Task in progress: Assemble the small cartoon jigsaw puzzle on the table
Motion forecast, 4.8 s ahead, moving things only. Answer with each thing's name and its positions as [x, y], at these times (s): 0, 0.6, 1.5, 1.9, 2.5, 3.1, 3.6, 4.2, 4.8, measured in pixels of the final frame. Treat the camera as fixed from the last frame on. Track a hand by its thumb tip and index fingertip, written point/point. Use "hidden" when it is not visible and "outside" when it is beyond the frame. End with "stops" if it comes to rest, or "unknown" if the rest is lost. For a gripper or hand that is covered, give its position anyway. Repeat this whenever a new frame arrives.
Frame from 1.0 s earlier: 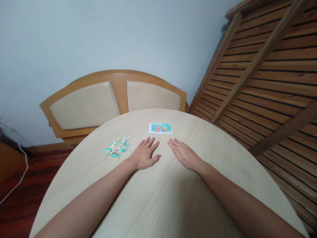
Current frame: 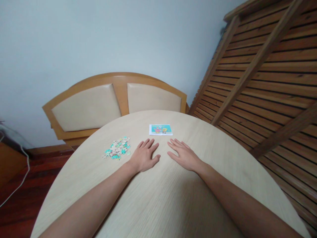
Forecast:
pile of small jigsaw puzzle pieces: [117, 149] [118, 148] [154, 155] [161, 156] stops
left hand: [159, 156]/[158, 144] [130, 146]/[120, 139] [163, 158]/[160, 145] [161, 145]/[163, 143] [158, 158]/[160, 154] [157, 156]/[159, 157] [144, 145]/[146, 147] [155, 153]/[159, 150] [155, 154]/[159, 154]
right hand: [168, 153]/[167, 143] [167, 152]/[166, 143] [168, 150]/[166, 144] [169, 151]/[164, 148] [168, 150]/[167, 154] [167, 153]/[165, 154] [177, 145]/[175, 146] [170, 151]/[167, 150] [170, 148]/[169, 150]

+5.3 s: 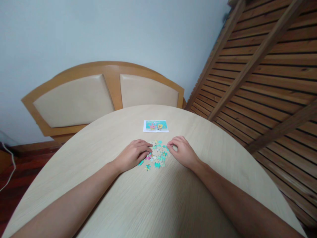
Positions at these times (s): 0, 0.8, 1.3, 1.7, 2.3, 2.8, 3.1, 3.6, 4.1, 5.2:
left hand: [149, 153]/[153, 154] [150, 153]/[153, 152] [149, 152]/[152, 150] [143, 144]/[145, 142] [135, 144]/[138, 140] [145, 147]/[148, 144] [150, 155]/[155, 150] [150, 155]/[157, 149] [147, 148]/[151, 142] [149, 152]/[155, 150]
right hand: [168, 145]/[167, 148] [164, 152]/[164, 151] [168, 145]/[167, 146] [169, 143]/[169, 144] [164, 152]/[160, 149] [165, 147]/[163, 148] [169, 142]/[167, 143] [170, 142]/[165, 142] [166, 148]/[161, 146] [169, 142]/[167, 141]

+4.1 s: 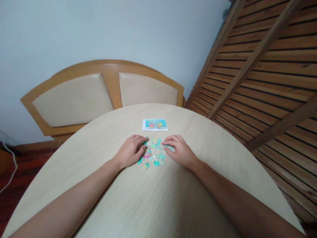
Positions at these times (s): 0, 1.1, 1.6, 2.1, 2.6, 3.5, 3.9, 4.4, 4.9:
left hand: [147, 146]/[151, 141] [149, 150]/[154, 149] [148, 151]/[153, 149] [149, 152]/[154, 152] [149, 152]/[154, 151] [140, 139]/[143, 138] [140, 141]/[141, 140] [144, 153]/[147, 150] [145, 153]/[148, 152]
right hand: [165, 147]/[161, 144] [169, 140]/[167, 139] [171, 139]/[169, 140] [160, 156]/[154, 144] [161, 155]/[157, 147] [162, 153]/[157, 143] [165, 145]/[164, 137] [165, 145]/[164, 138] [159, 159]/[156, 154]

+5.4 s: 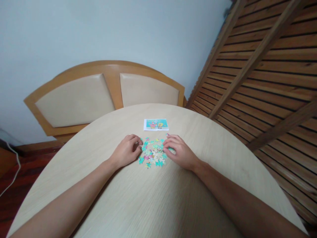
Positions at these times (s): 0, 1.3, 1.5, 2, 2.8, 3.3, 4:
left hand: [140, 146]/[142, 146] [139, 148]/[139, 147] [138, 148]/[138, 146] [138, 146]/[140, 145] [153, 157]/[155, 154] [149, 154]/[150, 154] [151, 157]/[156, 157]
right hand: [164, 149]/[164, 151] [169, 151]/[169, 152] [169, 153]/[169, 154] [165, 156]/[161, 154] [165, 156]/[162, 157] [166, 154]/[162, 156] [166, 151]/[163, 153]

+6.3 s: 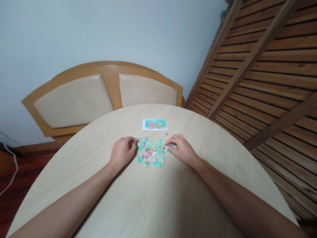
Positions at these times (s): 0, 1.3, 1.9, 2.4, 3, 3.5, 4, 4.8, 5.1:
left hand: [134, 143]/[137, 143] [146, 148]/[148, 146] [153, 162]/[156, 158] [152, 162]/[154, 163] [154, 160]/[156, 160] [150, 152]/[152, 151] [150, 151]/[151, 151] stops
right hand: [169, 144]/[165, 146] [166, 146]/[162, 146] [162, 160]/[160, 160] [161, 157]/[164, 157] [168, 141]/[167, 140] [167, 143]/[166, 143] [172, 138]/[169, 137] [172, 140]/[167, 135] [171, 140]/[166, 139]

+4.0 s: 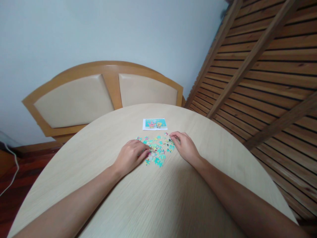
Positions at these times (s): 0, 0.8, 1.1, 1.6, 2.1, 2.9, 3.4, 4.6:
left hand: [150, 151]/[151, 151] [149, 150]/[149, 150] [149, 150]/[149, 150] [148, 149]/[148, 149] [148, 149]/[148, 149] [148, 148]/[148, 149] [151, 150]/[152, 151] [130, 137]/[130, 138]
right hand: [172, 138]/[169, 137] [172, 139]/[167, 134] [171, 140]/[166, 138] [169, 141]/[166, 142] [168, 142]/[167, 140] [169, 141]/[168, 137] [157, 151]/[156, 148] [167, 149]/[163, 148]

